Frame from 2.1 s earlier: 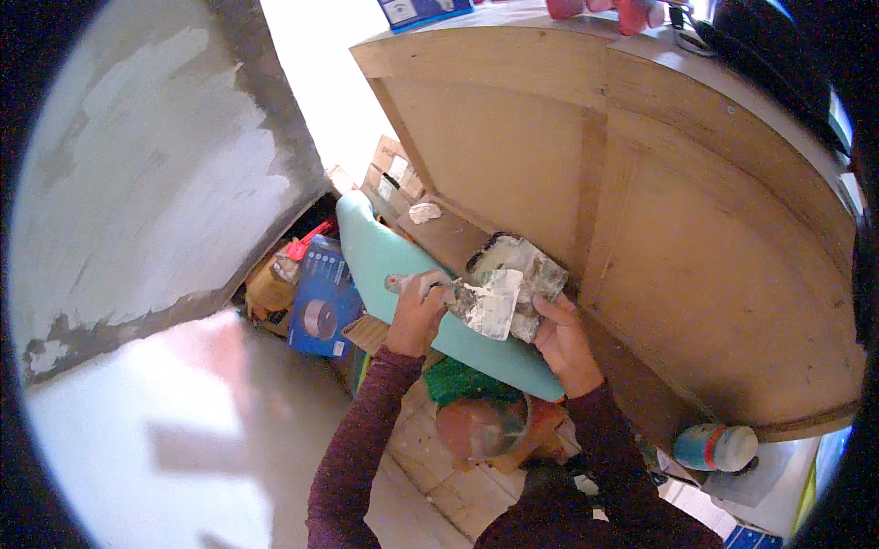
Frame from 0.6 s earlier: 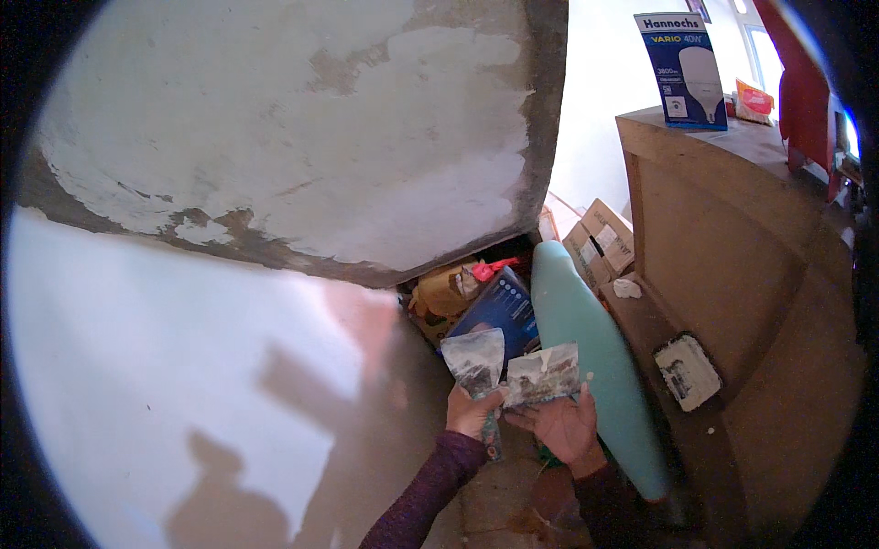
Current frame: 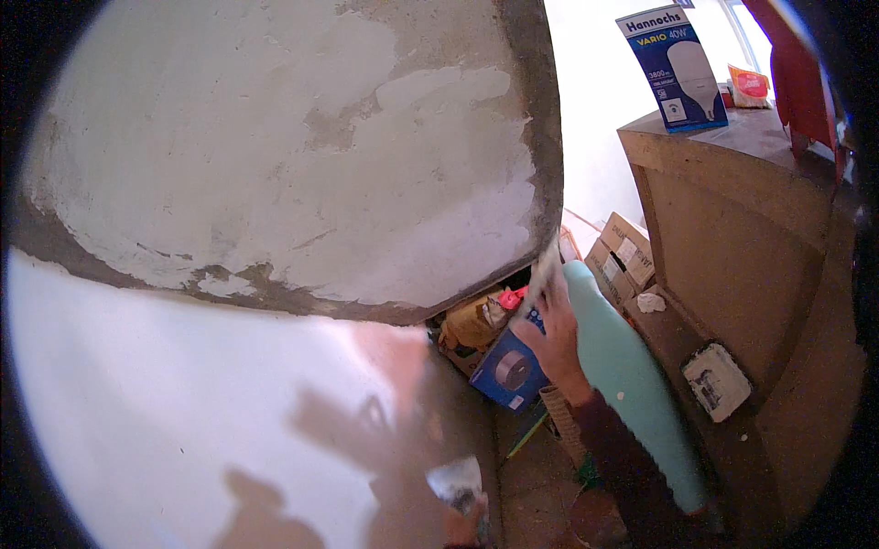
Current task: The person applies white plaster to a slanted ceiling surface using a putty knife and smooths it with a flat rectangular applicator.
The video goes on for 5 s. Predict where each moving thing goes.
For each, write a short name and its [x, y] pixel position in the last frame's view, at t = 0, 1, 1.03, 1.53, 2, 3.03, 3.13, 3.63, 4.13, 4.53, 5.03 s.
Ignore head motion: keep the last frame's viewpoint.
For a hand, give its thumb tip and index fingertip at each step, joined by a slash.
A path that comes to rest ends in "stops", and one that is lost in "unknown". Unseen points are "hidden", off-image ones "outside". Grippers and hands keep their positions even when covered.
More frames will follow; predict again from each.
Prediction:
putty knife with teal handle: [463, 500] hidden hidden hidden hidden [420, 498] [414, 500] [414, 517] [416, 513] [403, 494] hidden
flat rectangular metal applicator: [540, 281] [497, 145] [502, 145] [450, 150] [475, 148] [447, 405] [418, 458] [482, 430] [478, 497] [491, 491] [488, 249]
left hand: [482, 500]/[471, 492] outside outside outside outside [405, 495]/[419, 490] [398, 494]/[415, 492] [398, 516]/[408, 511] [414, 525]/[424, 506] [395, 513]/[399, 489] outside
right hand: [521, 312]/[560, 251] [467, 174]/[500, 127] [470, 177]/[506, 132] [427, 192]/[456, 137] [450, 181]/[476, 133] [511, 414]/[435, 399] [485, 483]/[413, 441] [530, 449]/[474, 416] [503, 453]/[450, 491] [532, 454]/[473, 486] [452, 289]/[493, 239]

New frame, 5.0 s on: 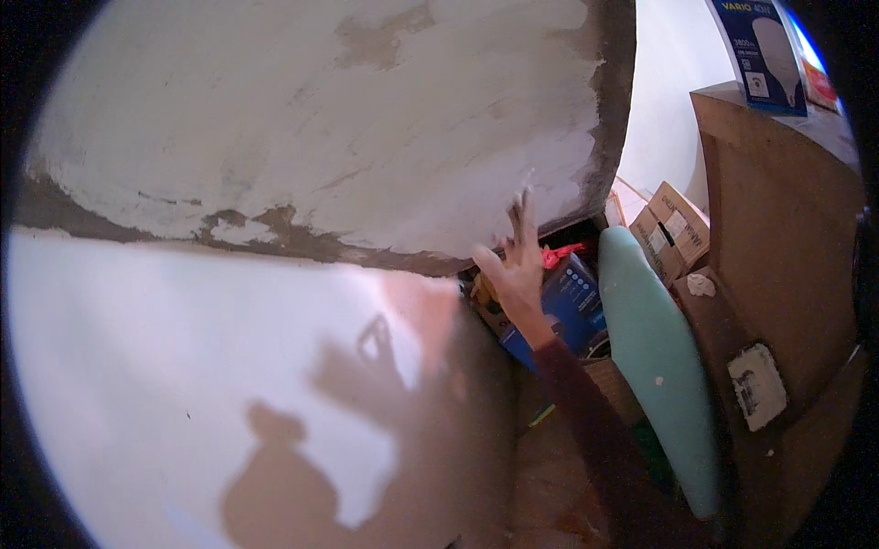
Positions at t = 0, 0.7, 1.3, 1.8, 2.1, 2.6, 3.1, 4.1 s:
flat rectangular metal applicator: [522, 206] [473, 165] [491, 131] [496, 134] [411, 241] [549, 486] outside hidden
right hand: [475, 250]/[529, 194] [438, 187]/[488, 154] [442, 149]/[509, 120] [460, 139]/[514, 128] [394, 268]/[421, 227] [562, 489]/[545, 478] outside outside

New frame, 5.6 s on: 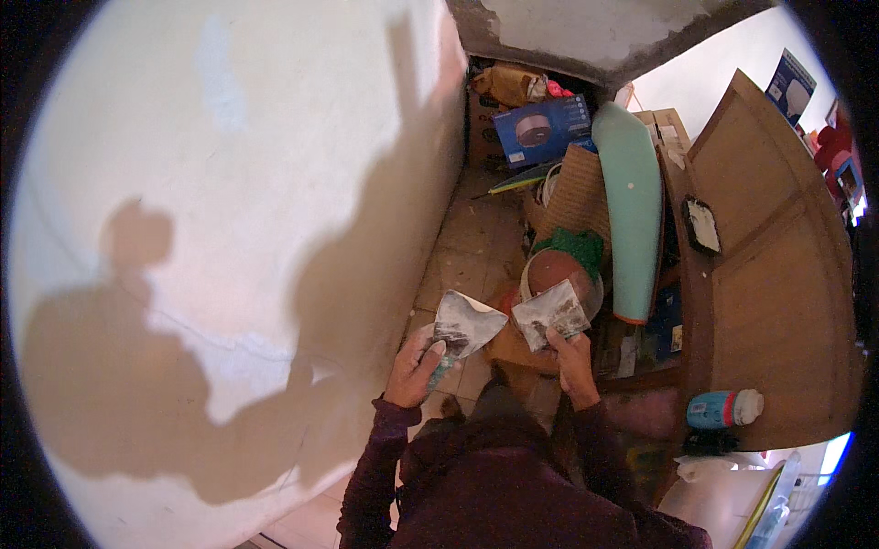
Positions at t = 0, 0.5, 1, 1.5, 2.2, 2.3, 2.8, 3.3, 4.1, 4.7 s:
putty knife with teal handle: [453, 339] [435, 331] [457, 234] [604, 169] [630, 199] [630, 200] [624, 201] [627, 214] [630, 203] [626, 173]
flat rectangular metal applicator: [551, 316] [538, 340] [555, 331] [598, 279] [603, 254] [604, 254] [608, 244] [605, 250] [613, 273] [655, 236]
left hand: [441, 343]/[449, 327] [432, 341]/[432, 328] [451, 246]/[460, 228] [589, 181]/[607, 152] [617, 200]/[620, 187] [618, 200]/[618, 188] [613, 205]/[606, 190] [616, 214]/[617, 208] [617, 210]/[625, 184] [616, 180]/[622, 158]
right hand: [549, 331]/[548, 319] [546, 351]/[545, 342] [557, 341]/[562, 329] [599, 286]/[603, 276] [608, 268]/[617, 253] [610, 267]/[620, 251] [615, 254]/[632, 236] [610, 259]/[626, 240] [615, 284]/[618, 271] [663, 250]/[665, 242]

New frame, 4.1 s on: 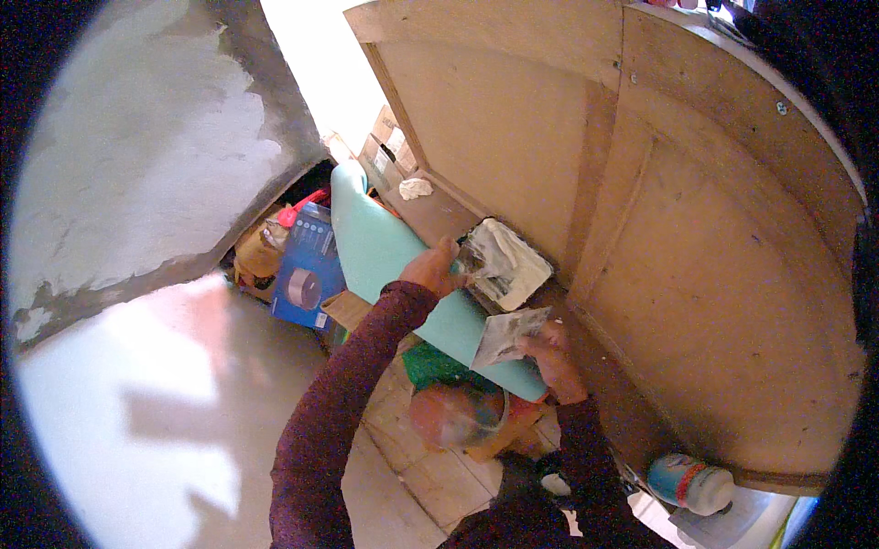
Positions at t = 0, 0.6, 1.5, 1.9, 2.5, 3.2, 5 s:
putty knife with teal handle: [468, 259] [447, 264] [427, 266] [388, 341] [366, 459] [359, 515] [361, 526]
flat rectangular metal applicator: [511, 336] [512, 287] [506, 293] [484, 332] [412, 404] [420, 493] [396, 497]
left hand: [466, 277]/[450, 248] [446, 280]/[432, 256] [401, 289]/[405, 269] [381, 365]/[374, 339] [360, 477]/[351, 453] [357, 531]/[339, 511] [388, 526]/[380, 516]
right hand: [520, 345]/[513, 328] [528, 294]/[523, 276] [526, 298]/[510, 275] [502, 327]/[476, 310] [426, 410]/[405, 395] [438, 498]/[408, 471] [416, 510]/[410, 492]

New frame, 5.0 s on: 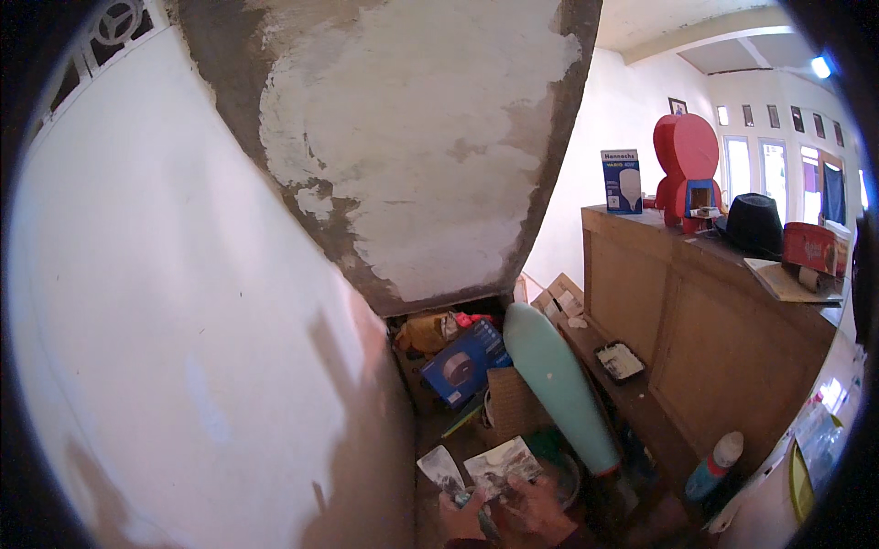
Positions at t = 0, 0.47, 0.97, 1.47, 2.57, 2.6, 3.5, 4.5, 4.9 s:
putty knife with teal handle: [452, 484] [452, 443] [461, 330] [467, 415] hidden hidden hidden hidden hidden
flat rectangular metal applicator: [503, 465] [505, 426] [518, 313] [516, 138] [511, 12] [521, 3] outside [491, 10] [554, 19]
left hand: [481, 486]/[469, 487] [480, 450]/[463, 448] [493, 333]/[473, 331] [489, 408]/[472, 403] [454, 394]/[442, 391] [454, 393]/[442, 390] [444, 394]/[437, 393] [434, 401]/[431, 401] [433, 401]/[432, 401]
right hand: [512, 478]/[512, 470] [528, 450]/[541, 430] [556, 326]/[553, 319] [551, 146]/[548, 137] [538, 5]/outside [542, 2]/outside outside [499, 23]/[514, 28] [558, 32]/[571, 37]

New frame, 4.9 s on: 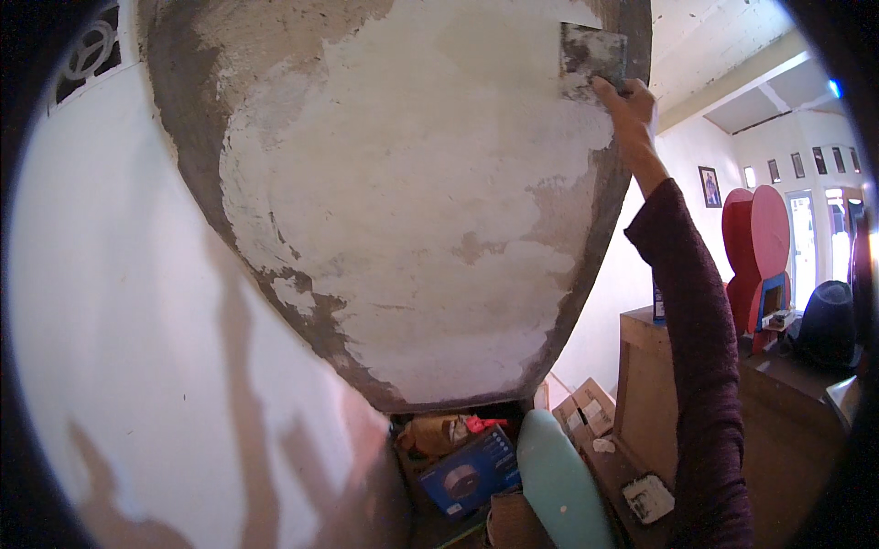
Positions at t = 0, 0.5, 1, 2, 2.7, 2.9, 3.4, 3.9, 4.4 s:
putty knife with teal handle: hidden outside [445, 525] [438, 433] outside outside outside [444, 538] [441, 516]
flat rectangular metal applicator: [592, 63] [507, 380] [470, 464] [563, 432] [484, 245] [494, 241] [581, 242] [470, 501] [505, 505]
left hand: [409, 548]/[410, 545] outside [429, 533]/[429, 541] [403, 449]/[436, 425] outside outside outside [435, 544]/[439, 547] [441, 534]/[439, 515]
right hand: [599, 81]/[615, 89] [537, 376]/[527, 372] [489, 464]/[489, 466] [584, 422]/[603, 413] [496, 264]/[508, 261] [505, 256]/[519, 254] [577, 264]/[585, 263] [492, 494]/[487, 495] [539, 486]/[540, 479]

